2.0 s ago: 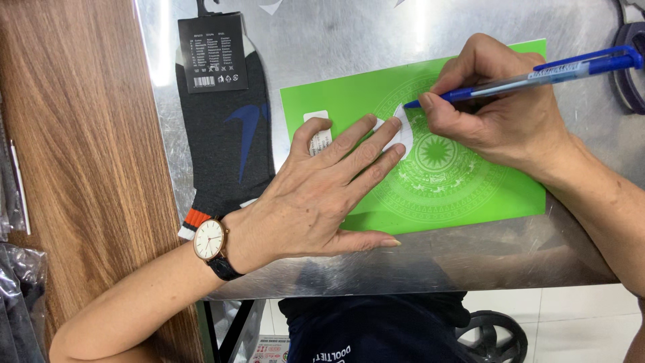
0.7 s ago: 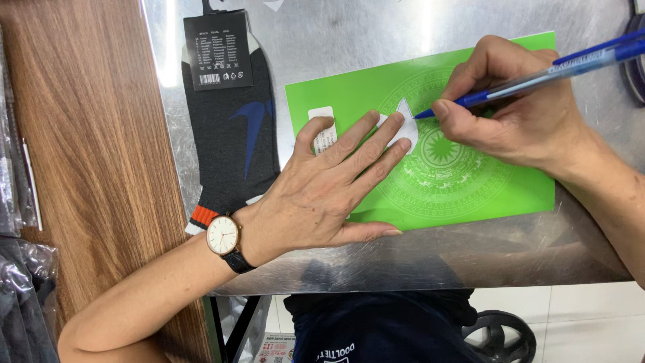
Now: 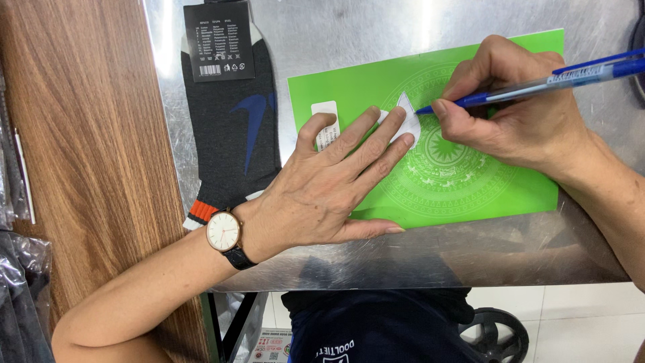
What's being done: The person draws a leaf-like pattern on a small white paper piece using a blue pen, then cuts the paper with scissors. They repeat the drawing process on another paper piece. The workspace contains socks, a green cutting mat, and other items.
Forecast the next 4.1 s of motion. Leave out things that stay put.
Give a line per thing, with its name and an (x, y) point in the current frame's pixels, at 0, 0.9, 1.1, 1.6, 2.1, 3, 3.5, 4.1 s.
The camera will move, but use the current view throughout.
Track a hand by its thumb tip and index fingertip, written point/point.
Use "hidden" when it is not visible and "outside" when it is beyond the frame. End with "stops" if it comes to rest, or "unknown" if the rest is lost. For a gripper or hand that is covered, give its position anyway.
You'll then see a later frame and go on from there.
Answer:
blue ballpoint pen: (534, 87) (534, 101) (534, 107) (531, 112) (527, 96) (524, 123) (531, 109) (527, 106)
small white leaf-shaped paper piece: (403, 121) (404, 121) (404, 120) (404, 120) (410, 127) (408, 128) (412, 139) (411, 138)
left hand: (400, 233)/(405, 138) (400, 232)/(401, 135) (400, 232)/(401, 135) (400, 232)/(401, 135) (398, 242)/(397, 145) (398, 240)/(396, 147) (397, 247)/(395, 162) (400, 244)/(395, 162)
right hand: (432, 110)/(463, 98) (436, 127)/(465, 115) (434, 137)/(463, 124) (436, 139)/(459, 127) (434, 119)/(457, 108) (434, 157)/(455, 145) (438, 133)/(463, 123) (439, 129)/(463, 119)

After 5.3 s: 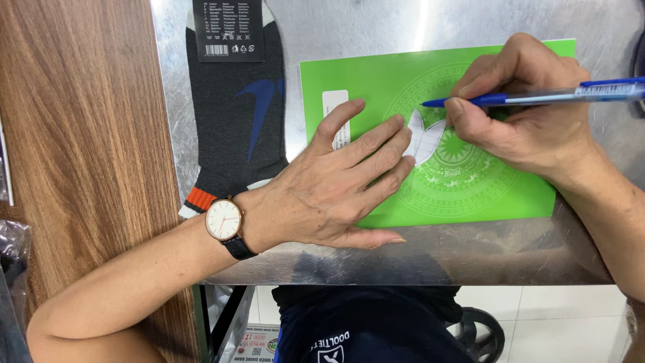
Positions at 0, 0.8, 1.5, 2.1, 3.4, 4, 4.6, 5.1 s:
blue ballpoint pen: (539, 97) (534, 115) (533, 123) (529, 124) (526, 137) (528, 135) (538, 126) (529, 139)
left hand: (403, 246)/(403, 162) (403, 245)/(404, 162) (403, 246)/(405, 163) (403, 247)/(404, 163) (389, 235)/(402, 163) (370, 220)/(403, 160) (361, 214)/(402, 159) (363, 217)/(404, 160)
right hand: (445, 106)/(474, 97) (438, 120)/(466, 111) (435, 126)/(462, 115) (435, 132)/(460, 121) (430, 159)/(450, 143) (437, 165)/(451, 152) (447, 144)/(466, 134) (439, 155)/(456, 144)

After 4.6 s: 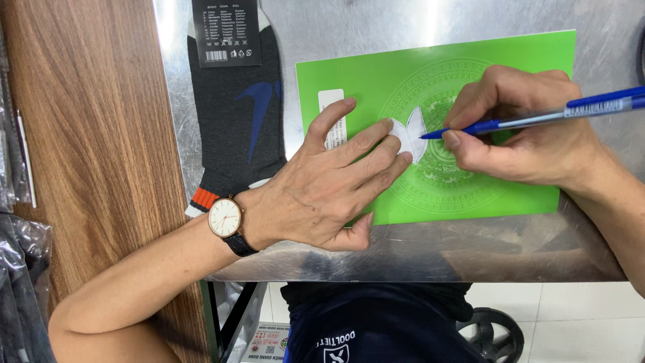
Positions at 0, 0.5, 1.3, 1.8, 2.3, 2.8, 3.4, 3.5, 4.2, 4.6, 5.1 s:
blue ballpoint pen: (539, 118) (531, 131) (538, 120) (533, 130) (535, 123) (528, 133) (530, 120) (530, 121) (533, 126) (533, 129) (534, 122)
left hand: (360, 209)/(401, 155) (362, 213)/(402, 155) (359, 214)/(402, 156) (362, 215)/(402, 156) (365, 216)/(402, 153) (368, 218)/(402, 152) stops
right hand: (447, 138)/(466, 128) (438, 150)/(456, 138) (442, 122)/(467, 112) (437, 140)/(457, 128) (444, 145)/(464, 135) (436, 155)/(453, 143) (440, 128)/(460, 119) (439, 128)/(459, 119) (444, 153)/(463, 145) (439, 156)/(458, 146) (440, 137)/(462, 127)

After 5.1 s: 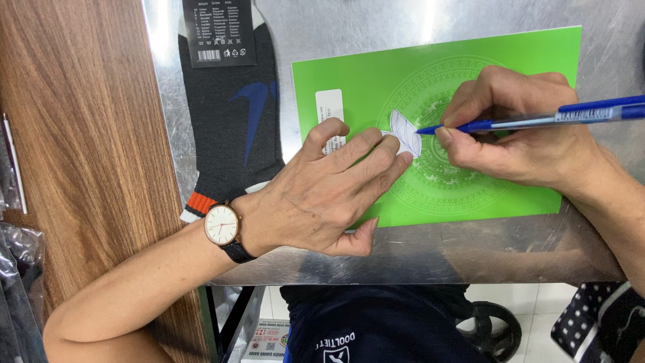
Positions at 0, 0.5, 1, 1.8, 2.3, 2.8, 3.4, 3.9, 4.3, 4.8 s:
blue ballpoint pen: (536, 121) (536, 130) (535, 123) (534, 115) (542, 123) (515, 106) (554, 81) (539, 122) (535, 123) (536, 111)
small white leaf-shaped paper piece: (402, 136) (402, 137) (408, 139) (407, 137) (405, 143) (413, 150) stops
left hand: (370, 220)/(400, 153) (369, 221)/(402, 155) (368, 220)/(405, 156) (366, 220)/(402, 155) (366, 226)/(401, 160) (391, 242)/(411, 167) (392, 242)/(390, 167) (393, 243)/(383, 169) stops
right hand: (440, 136)/(462, 127) (443, 157)/(461, 146) (438, 145)/(459, 133) (438, 127)/(460, 117) (440, 148)/(458, 137) (445, 123)/(440, 104) (460, 109)/(471, 101) (443, 142)/(462, 135) (442, 145)/(461, 135) (444, 129)/(468, 121)

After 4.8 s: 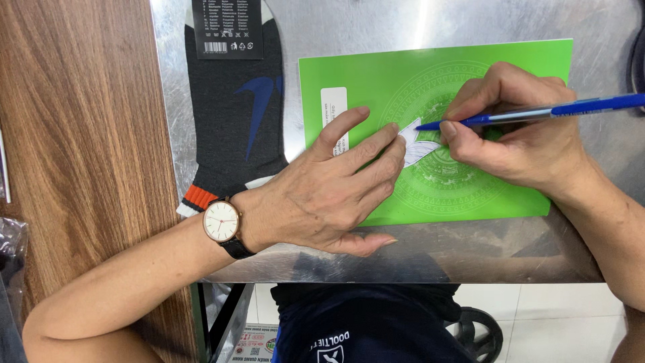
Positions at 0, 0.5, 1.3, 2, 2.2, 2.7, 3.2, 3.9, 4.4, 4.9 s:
blue ballpoint pen: (534, 113) (525, 158) (524, 147) (532, 137) (531, 142) (524, 156) (520, 149) (523, 140) stops
left hand: (393, 244)/(383, 169) (391, 244)/(380, 170) (391, 245)/(383, 166) (392, 244)/(383, 167) (393, 245)/(382, 168) (392, 246)/(380, 172) (393, 249)/(373, 170) (394, 247)/(373, 166) (393, 245)/(376, 167) (394, 245)/(364, 177)
right hand: (444, 128)/(468, 121) (433, 148)/(460, 140) (430, 135)/(460, 124) (438, 146)/(462, 140) (435, 147)/(460, 140) (433, 155)/(454, 149) (427, 151)/(450, 143) (430, 138)/(454, 132) (432, 151)/(455, 145) (426, 153)/(451, 146)

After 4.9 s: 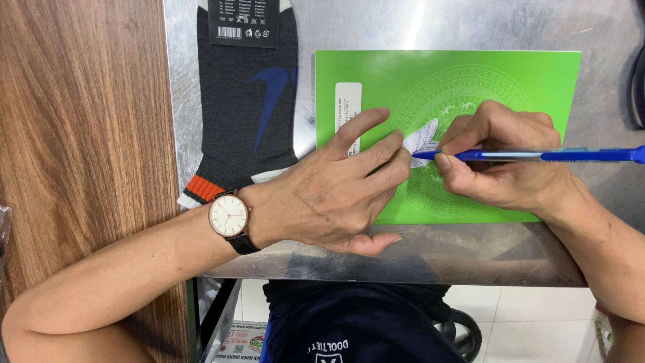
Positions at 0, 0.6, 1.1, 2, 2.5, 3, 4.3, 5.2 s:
blue ballpoint pen: (532, 155) (537, 149) (532, 154) (525, 151) (523, 156) (520, 161) (538, 144) (533, 150)
small white leaf-shaped paper piece: (420, 145) (422, 145) (421, 145) (417, 145) (416, 145) (417, 144) (418, 143) (405, 137)
left hand: (399, 250)/(371, 179) (400, 251)/(363, 185) (400, 248)/(369, 177) (400, 242)/(373, 175) (400, 241)/(372, 177) (399, 239)/(374, 177) (392, 230)/(395, 168) (393, 227)/(401, 156)
right hand: (435, 158)/(461, 153) (440, 140)/(465, 136) (441, 157)/(466, 153) (433, 151)/(458, 144) (432, 153)/(456, 147) (432, 161)/(455, 155) (454, 144)/(474, 134) (443, 164)/(461, 154)

